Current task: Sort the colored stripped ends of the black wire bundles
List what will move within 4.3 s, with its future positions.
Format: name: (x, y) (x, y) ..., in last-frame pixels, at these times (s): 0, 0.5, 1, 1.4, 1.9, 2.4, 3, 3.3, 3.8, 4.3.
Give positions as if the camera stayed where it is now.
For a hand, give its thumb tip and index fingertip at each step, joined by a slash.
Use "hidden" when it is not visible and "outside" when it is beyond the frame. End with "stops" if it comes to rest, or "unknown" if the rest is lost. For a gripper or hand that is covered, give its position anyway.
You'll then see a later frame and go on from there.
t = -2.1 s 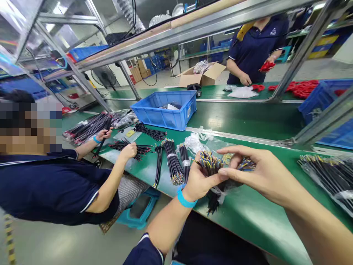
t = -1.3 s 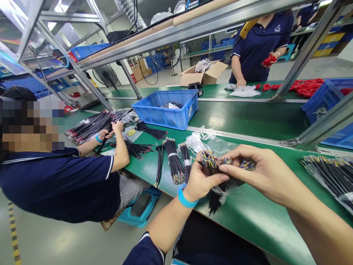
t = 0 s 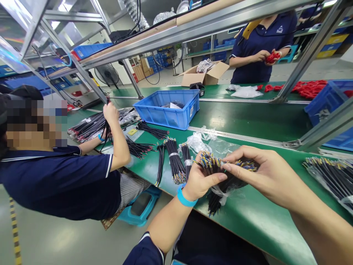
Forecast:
left hand: (230, 176)/(214, 163) (227, 174)/(216, 164) (226, 172)/(216, 163) (228, 172)/(214, 164) (229, 173)/(215, 165) (223, 172)/(217, 163) (224, 170)/(217, 163) (224, 169)/(216, 165) (232, 174)/(214, 165) (233, 176)/(216, 166)
right hand: (223, 164)/(224, 166) (222, 164)/(222, 163) (222, 163)/(225, 165) (219, 165)/(220, 160) (219, 167)/(217, 155) (223, 161)/(222, 155) (219, 163)/(216, 153) (222, 161)/(216, 159) (217, 166)/(216, 155) (220, 165)/(219, 155)

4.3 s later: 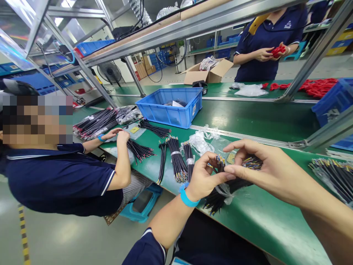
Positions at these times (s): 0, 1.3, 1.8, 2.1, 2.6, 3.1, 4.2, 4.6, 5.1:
thick tied black wire bundle: (225, 185) (233, 177) (267, 167) (295, 159) stops
thick tied black wire bundle: (177, 158) (177, 158) (177, 158) (177, 158) (172, 157) (152, 162) (221, 166) (204, 170) (203, 168)
thin tied black wire bundle: (190, 160) (190, 160) (190, 160) (190, 160) (183, 167) (177, 158) (169, 158) stops
left hand: (238, 176)/(219, 166) (264, 202)/(251, 169) unknown
right hand: (224, 165)/(223, 154) (273, 168)/(255, 135) unknown

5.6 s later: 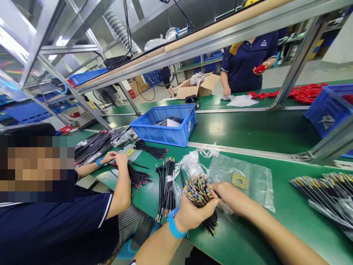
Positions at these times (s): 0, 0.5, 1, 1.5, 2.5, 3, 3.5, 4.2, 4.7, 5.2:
left hand: (219, 201)/(215, 198) (227, 205)/(221, 193) (227, 200)/(219, 186) (221, 196)/(220, 181) (218, 193)/(216, 185) (216, 192)/(214, 187) (212, 190)/(208, 187) (220, 193)/(218, 191) (230, 201)/(224, 199) (224, 201)/(215, 191)
right hand: (210, 189)/(212, 191) (213, 197)/(215, 194) (217, 186)/(217, 180) (215, 185)/(216, 189) (220, 181)/(224, 185) (212, 193)/(212, 183) (215, 190)/(214, 180) (215, 186)/(218, 191) (212, 193)/(213, 190) (216, 191)/(225, 195)

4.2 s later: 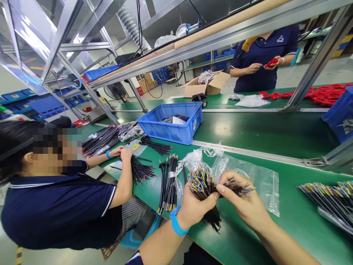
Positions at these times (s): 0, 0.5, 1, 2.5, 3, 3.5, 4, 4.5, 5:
left hand: (222, 191)/(220, 189) (231, 200)/(225, 197) (225, 199)/(217, 189) (223, 196)/(219, 180) (224, 194)/(221, 177) (224, 195)/(221, 178) (220, 195)/(215, 178) (224, 200)/(214, 182) (238, 217)/(221, 190)
right hand: (216, 183)/(220, 189) (214, 190)/(214, 188) (217, 188)/(226, 193) (215, 182)/(218, 182) (216, 187)/(216, 167) (216, 184)/(215, 176) (221, 181)/(227, 189) (218, 186)/(221, 178) (213, 192)/(214, 189)

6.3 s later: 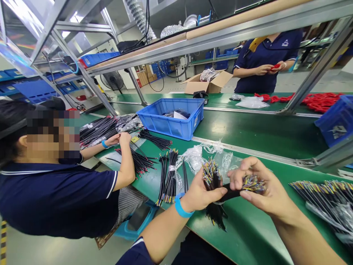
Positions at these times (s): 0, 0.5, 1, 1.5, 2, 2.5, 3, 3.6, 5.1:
left hand: (231, 191)/(218, 179) (238, 190)/(223, 176) (230, 198)/(217, 181) (235, 203)/(224, 184) (226, 194)/(219, 182) (230, 195)/(225, 186) (226, 195)/(219, 185) (223, 192)/(219, 179) (219, 190)/(213, 181)
right hand: (242, 192)/(241, 175) (223, 180)/(226, 178) (234, 183)/(234, 183) (219, 185)/(222, 184) (232, 188)/(227, 189) (214, 181)/(223, 182) (215, 182)/(213, 172) (222, 179)/(226, 184) (216, 180)/(218, 183)

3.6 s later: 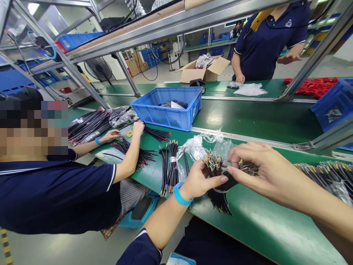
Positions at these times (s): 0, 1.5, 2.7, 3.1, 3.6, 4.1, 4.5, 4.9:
left hand: (231, 179)/(223, 166) (225, 177)/(218, 169) (227, 176)/(218, 166) (227, 177)/(219, 167) (236, 183)/(215, 168) (227, 174)/(217, 165) (227, 177)/(217, 169) (235, 188)/(215, 171)
right hand: (229, 166)/(233, 171) (224, 168)/(225, 171) (223, 167)/(218, 161) (227, 166)/(225, 168) (216, 170)/(222, 165) (221, 167)/(220, 159) (230, 165)/(231, 167) (218, 171)/(221, 165)

